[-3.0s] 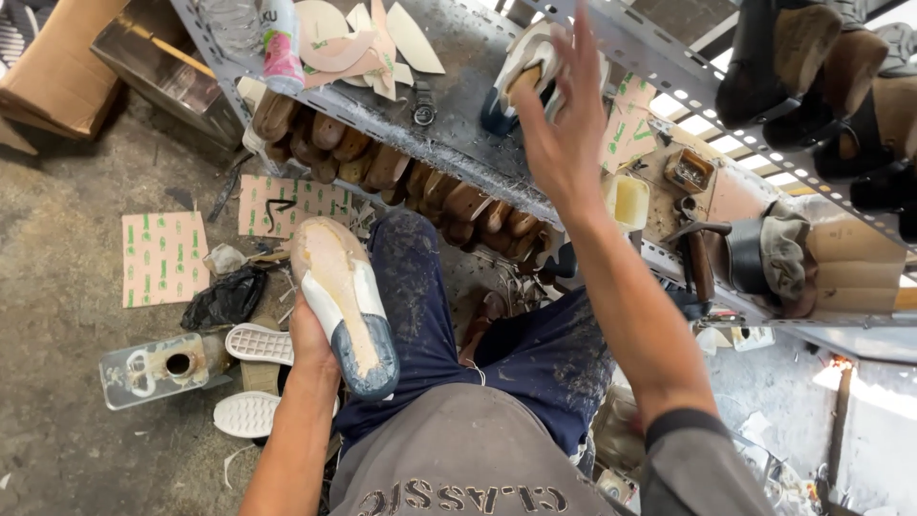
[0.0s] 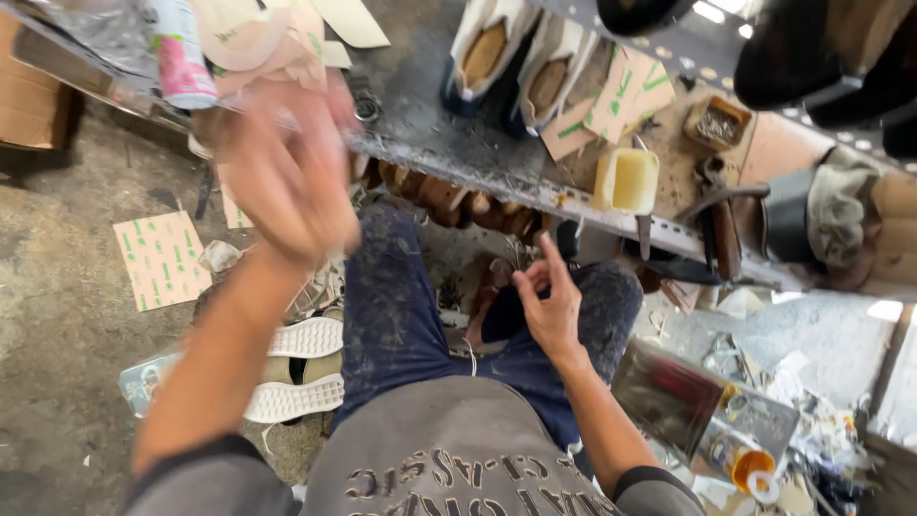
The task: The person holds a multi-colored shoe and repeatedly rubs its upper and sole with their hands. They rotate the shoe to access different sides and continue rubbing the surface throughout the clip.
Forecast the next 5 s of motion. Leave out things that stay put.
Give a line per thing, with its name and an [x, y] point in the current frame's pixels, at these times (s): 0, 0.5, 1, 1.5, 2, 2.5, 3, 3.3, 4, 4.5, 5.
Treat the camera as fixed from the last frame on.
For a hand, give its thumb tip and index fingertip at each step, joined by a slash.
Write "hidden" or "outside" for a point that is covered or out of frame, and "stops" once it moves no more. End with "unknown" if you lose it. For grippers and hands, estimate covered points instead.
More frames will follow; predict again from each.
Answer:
beige, white and blue shoe: hidden hidden [557, 222] [478, 401] [453, 388] [487, 411] outside outside outside [531, 510] [526, 496]
right hand: [522, 268]/[551, 233] [619, 336]/[663, 324] [630, 339]/[672, 326] [648, 272]/[690, 247] [600, 205]/[630, 167] [670, 302]/[678, 278] outside/[615, 469] outside/[586, 491] outside/[597, 466] outside/[580, 485] outside/[554, 504]

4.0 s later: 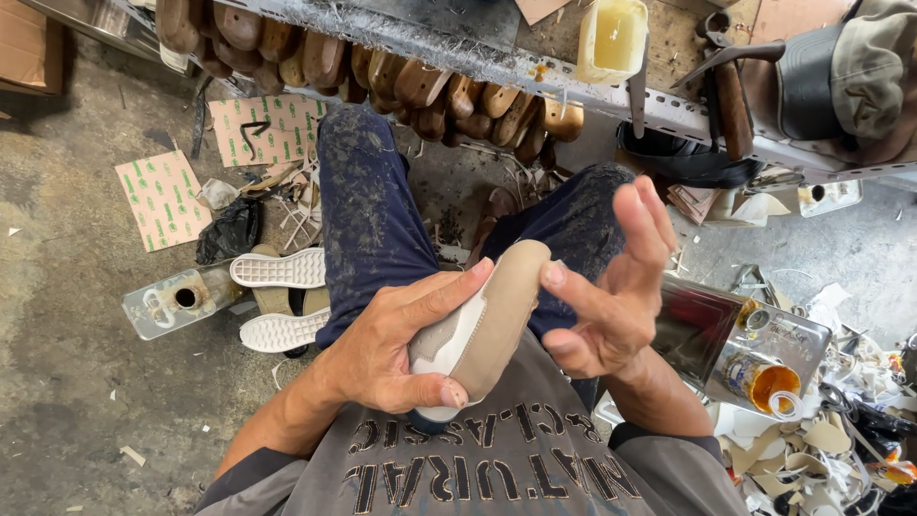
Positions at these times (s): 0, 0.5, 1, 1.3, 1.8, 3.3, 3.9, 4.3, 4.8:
beige, white and blue shoe: [474, 335] [470, 330] [466, 316] [461, 312] [453, 306] [456, 313] stops
left hand: [457, 399]/[481, 270] [455, 390]/[475, 263] [454, 371]/[470, 250] [457, 349]/[468, 240] [443, 308]/[462, 226] [458, 274]/[474, 206] [463, 281]/[475, 210] [465, 287]/[476, 213] [465, 292]/[474, 215]
right hand: [563, 344]/[545, 281] [532, 357]/[526, 303] [516, 370]/[501, 331] [508, 353]/[501, 318] [510, 340]/[500, 295] [510, 341]/[502, 293] [512, 365]/[499, 327] [528, 349]/[512, 299] [535, 345]/[517, 291]

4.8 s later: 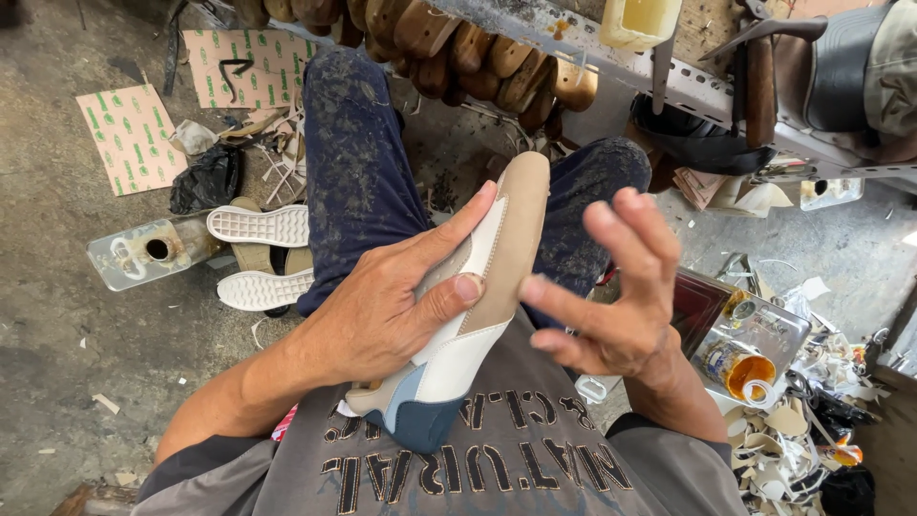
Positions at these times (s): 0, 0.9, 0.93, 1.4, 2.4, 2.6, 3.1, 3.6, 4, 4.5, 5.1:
beige, white and blue shoe: [461, 304] [463, 299] [463, 298] [427, 214] [472, 255] [469, 265] [479, 264] [473, 253] [473, 245] [470, 234] [472, 230]
left hand: [473, 280]/[486, 190] [470, 282]/[480, 191] [468, 281]/[479, 189] [397, 178]/[424, 135] [461, 238]/[472, 151] [463, 248]/[475, 162] [480, 260]/[487, 171] [475, 249]/[480, 162] [477, 240]/[479, 152] [475, 236]/[474, 149] [479, 237]/[471, 151]
right hand: [542, 339]/[527, 279] [558, 297]/[540, 228] [557, 295]/[537, 228] [625, 71]/[670, 2] [518, 317]/[520, 229] [511, 353]/[499, 294] [549, 320]/[527, 257] [530, 335]/[511, 278] [518, 330]/[508, 269] [517, 350]/[503, 293] [519, 371]/[498, 320]

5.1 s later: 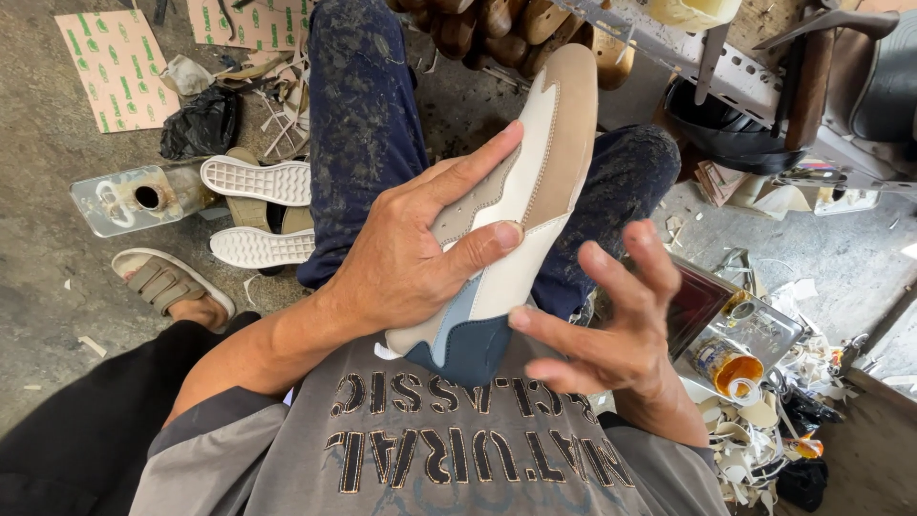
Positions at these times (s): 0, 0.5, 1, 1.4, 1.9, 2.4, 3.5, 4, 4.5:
beige, white and blue shoe: [504, 224] [503, 234] [502, 240] [490, 239] [474, 209] [464, 177] [519, 224] [517, 223] [510, 216]
left hand: [513, 232]/[513, 133] [508, 236]/[511, 140] [506, 240]/[512, 146] [494, 209]/[505, 136] [453, 193]/[472, 124] [449, 162]/[449, 90] [518, 247]/[520, 138] [516, 243]/[517, 135] [512, 234]/[510, 132]
right hand: [536, 375]/[519, 318] [551, 330]/[541, 259] [578, 301]/[558, 230] [632, 257]/[749, 224] [670, 67]/[730, 3] [695, 43]/[737, 11] [544, 362]/[534, 310] [544, 354]/[541, 289] [533, 367]/[517, 309]

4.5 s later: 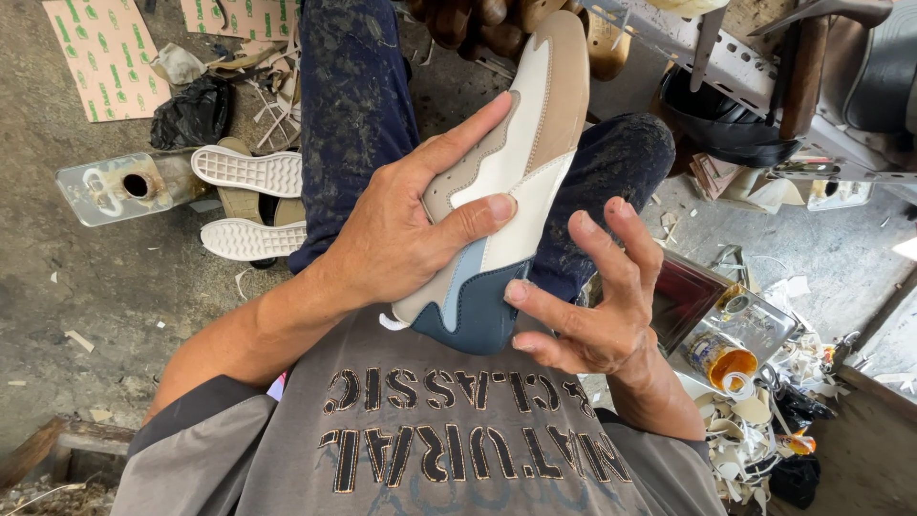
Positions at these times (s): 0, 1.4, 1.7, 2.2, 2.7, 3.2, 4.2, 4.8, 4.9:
beige, white and blue shoe: [504, 189] [485, 223] [482, 229] [483, 232] [487, 228] [490, 214] [484, 208] [495, 173] [498, 176]
left hand: [506, 207]/[505, 104] [493, 183]/[499, 133] [490, 184]/[497, 139] [491, 187]/[498, 142] [497, 195]/[502, 136] [498, 209]/[501, 126] [489, 211]/[488, 123] [434, 139]/[448, 133] [443, 141]/[492, 130]
right hand: [528, 347]/[512, 289] [524, 355]/[508, 306] [516, 360]/[505, 324] [524, 370]/[502, 310] [539, 371]/[506, 302] [552, 360]/[514, 290] [553, 335]/[520, 266] [673, 52]/outside [662, 17]/outside

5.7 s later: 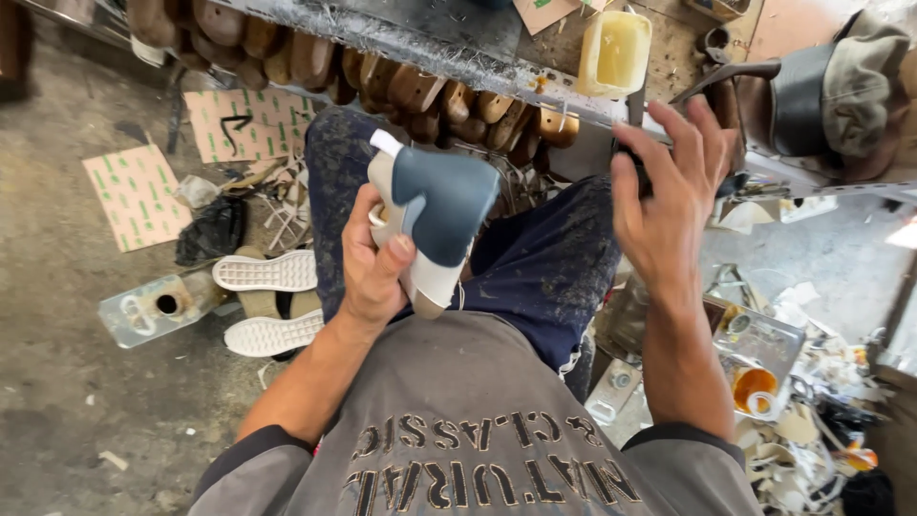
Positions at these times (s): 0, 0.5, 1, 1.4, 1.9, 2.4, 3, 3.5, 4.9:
beige, white and blue shoe: [430, 222] [439, 273] [442, 278] [446, 256] [454, 251] stops
left hand: [404, 241]/[405, 197] [412, 302]/[397, 216] [422, 312]/[409, 241] [416, 279]/[418, 224] [418, 245]/[425, 194] [424, 226]/[436, 192] [427, 222]/[442, 197] [431, 217]/[446, 196] [421, 258]/[426, 200]
right hand: [613, 160]/[613, 140] [475, 351]/[504, 296] [520, 347]/[523, 280] [497, 316]/[503, 272] [512, 289]/[517, 219] [512, 272]/[505, 205] [501, 299]/[489, 242] [509, 289]/[499, 230] [530, 311]/[514, 242]

